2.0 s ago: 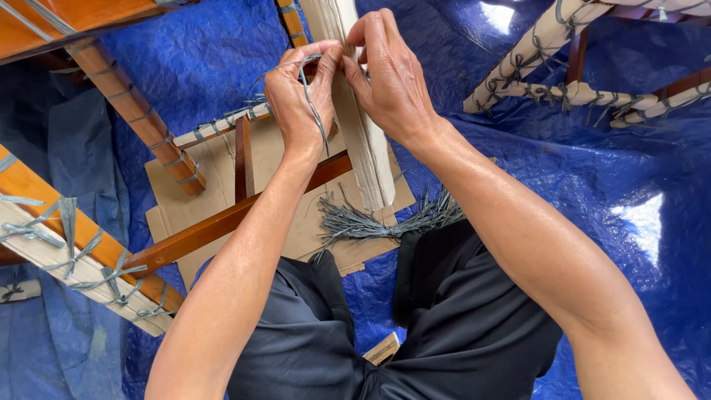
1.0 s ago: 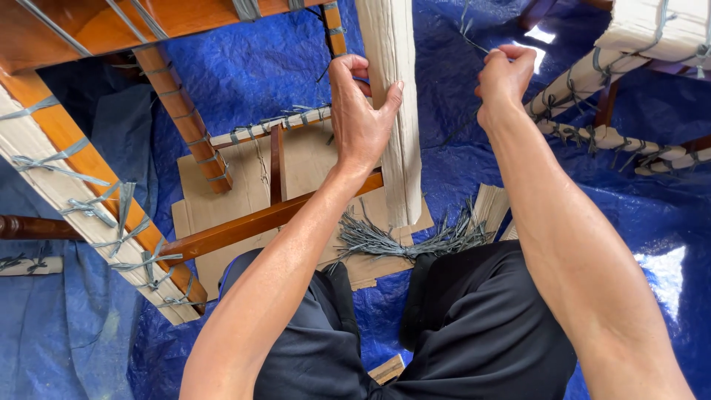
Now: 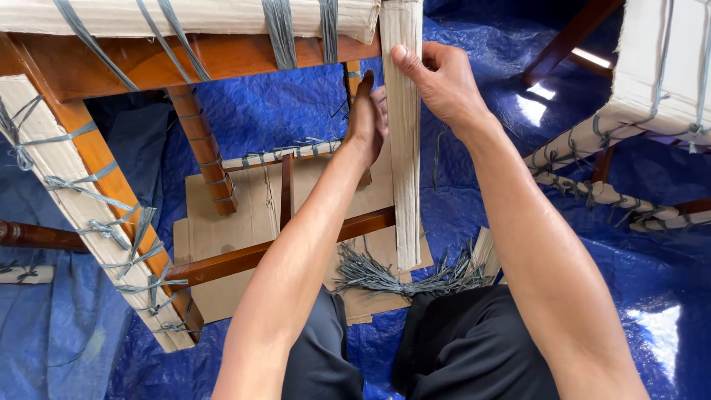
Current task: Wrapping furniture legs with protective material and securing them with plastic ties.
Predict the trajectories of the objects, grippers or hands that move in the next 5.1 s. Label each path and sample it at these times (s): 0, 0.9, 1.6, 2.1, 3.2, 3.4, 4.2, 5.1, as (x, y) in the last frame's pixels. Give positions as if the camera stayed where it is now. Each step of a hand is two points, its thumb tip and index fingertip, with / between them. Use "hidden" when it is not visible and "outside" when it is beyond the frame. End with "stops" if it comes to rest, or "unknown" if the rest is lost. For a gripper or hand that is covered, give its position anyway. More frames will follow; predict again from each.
grey plastic tie strip: hidden (376, 74) (395, 64) (399, 69) (409, 51) (418, 46) (422, 41) (404, 59)
left hand: (370, 70)/(409, 84) (362, 71)/(365, 64) (395, 66)/(397, 53) (383, 61)/(385, 47) (397, 65)/(398, 47) (417, 76)/(418, 55) (438, 58)/(437, 50) (399, 93)/(400, 32)
right hand: (393, 51)/(398, 64) (391, 60)/(438, 57) (402, 53)/(425, 57) (424, 75)/(407, 55) (421, 43)/(427, 39) (431, 36)/(432, 44) (429, 34)/(423, 48) (414, 42)/(402, 59)

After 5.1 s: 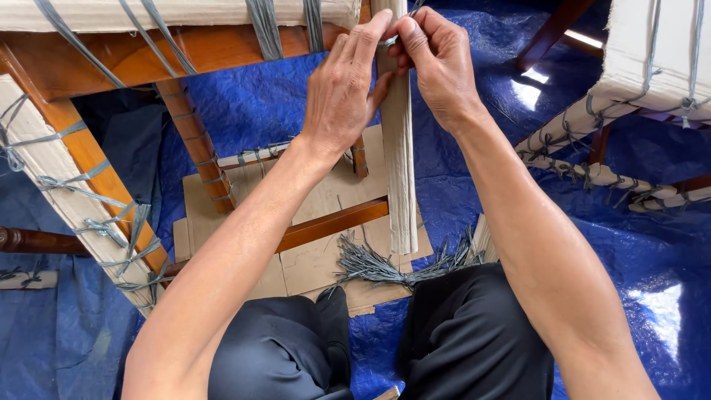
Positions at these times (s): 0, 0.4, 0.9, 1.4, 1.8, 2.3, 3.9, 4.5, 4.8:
grey plastic tie strip: (391, 40) (389, 52) (392, 49) (399, 45) (421, 38) (402, 45) (405, 29) stops
left hand: (389, 75)/(385, 11) (389, 53)/(381, 39) (381, 15)/(384, 60) (382, 29)/(385, 47) (392, 30)/(387, 36) (386, 55)/(370, 57) (388, 27)/(386, 14) (386, 29)/(386, 14) (391, 29)/(391, 19)
right hand: (401, 22)/(390, 40) (397, 36)/(392, 40) (395, 45)/(402, 39) (391, 41)/(398, 38) (402, 32)/(404, 28) (420, 44)/(417, 45) (429, 18)/(421, 28) (414, 24)/(409, 33) (425, 18)/(419, 27)

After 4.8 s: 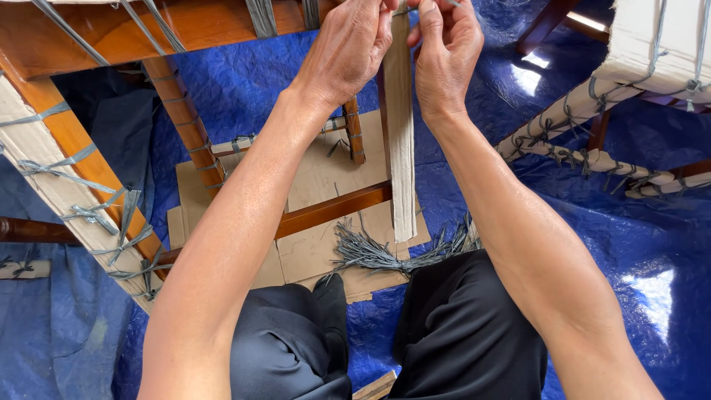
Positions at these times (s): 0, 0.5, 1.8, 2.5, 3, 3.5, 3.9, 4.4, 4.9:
grey plastic tie strip: (402, 10) hidden (393, 31) (398, 21) (408, 17) stops
left hand: (389, 12)/(389, 1) (410, 3)/outside outside (388, 24)/(382, 6) (394, 22)/(385, 8) (400, 8)/outside (392, 10)/outside (401, 8)/(395, 1) (399, 6)/outside
right hand: outside/(418, 9) (396, 4)/(389, 13) (403, 8)/(394, 18) (394, 21)/(393, 13) (402, 13)/(411, 8) (404, 10)/(417, 11) stops

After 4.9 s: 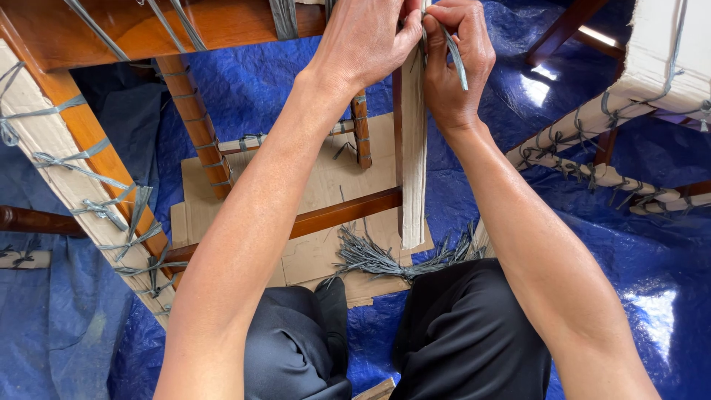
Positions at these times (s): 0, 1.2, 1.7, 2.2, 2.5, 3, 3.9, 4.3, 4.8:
grey plastic tie strip: (429, 24) hidden hidden hidden hidden hidden (466, 6) stops
right hand: (426, 15)/(433, 16) (452, 119)/(457, 121) (387, 224)/(389, 222) (382, 223)/(384, 220) (410, 224)/(428, 226) (417, 203)/(424, 203) (431, 73)/(425, 64) (466, 63)/(466, 68) (473, 73)/(479, 72)

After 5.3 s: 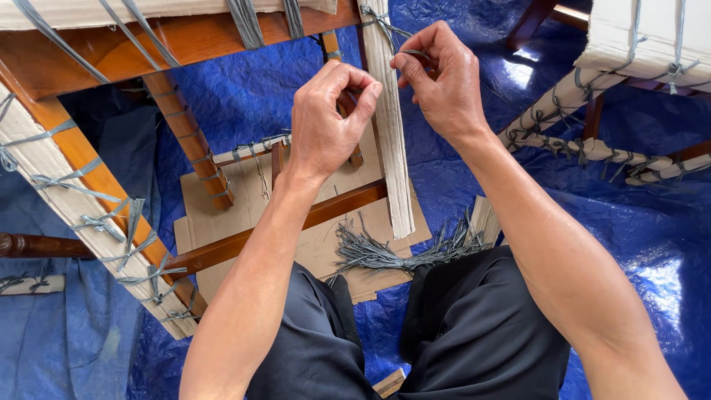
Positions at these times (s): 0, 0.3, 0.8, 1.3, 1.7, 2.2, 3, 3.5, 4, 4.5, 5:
grey plastic tie strip: (400, 58) (385, 79) (398, 56) (391, 71) (383, 61) (398, 62) (384, 62) (395, 62) (381, 57) (383, 55) (379, 68)
left hand: (379, 86)/(368, 92) (405, 77)/(396, 74) (363, 56)/(377, 46) (379, 55)/(374, 85) (372, 52)/(374, 69) (349, 38)/(366, 59) (359, 36)/(362, 59) (356, 38)/(361, 60) (384, 35)/(371, 40) (370, 67)/(373, 30) (374, 69)/(371, 33)
right hand: (395, 55)/(407, 57) (385, 68)/(383, 62) (390, 59)/(382, 66) (396, 71)/(389, 57) (388, 67)/(394, 60) (422, 49)/(423, 60) (396, 56)/(393, 59) (396, 51)/(392, 54) (375, 55)/(380, 55) (381, 56)/(377, 64) (381, 66)/(384, 63)

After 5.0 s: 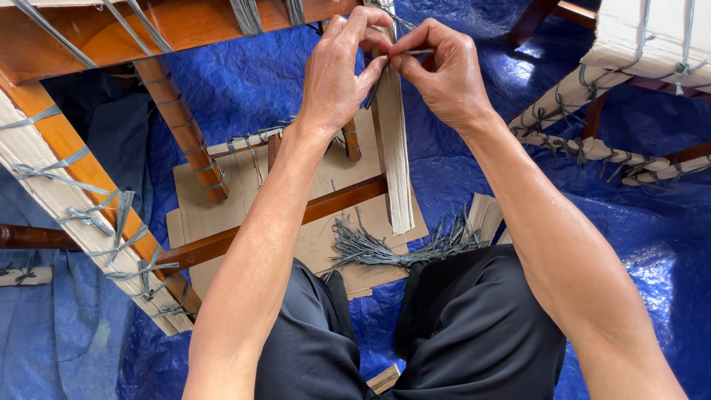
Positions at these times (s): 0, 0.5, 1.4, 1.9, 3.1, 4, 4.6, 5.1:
grey plastic tie strip: (391, 58) (396, 51) (391, 43) (392, 49) hidden hidden hidden hidden
left hand: (386, 59)/(386, 19) (393, 54)/(379, 25) (387, 45)/(377, 41) (374, 42)/(369, 42) (360, 57)/(347, 77) unknown
right hand: (393, 56)/(396, 52) (401, 51)/(398, 33) (395, 44)/(405, 43) (409, 46)/(414, 46) (460, 139)/(467, 134) (368, 235)/(364, 230) (354, 239)/(354, 237) (342, 167)/(342, 168)

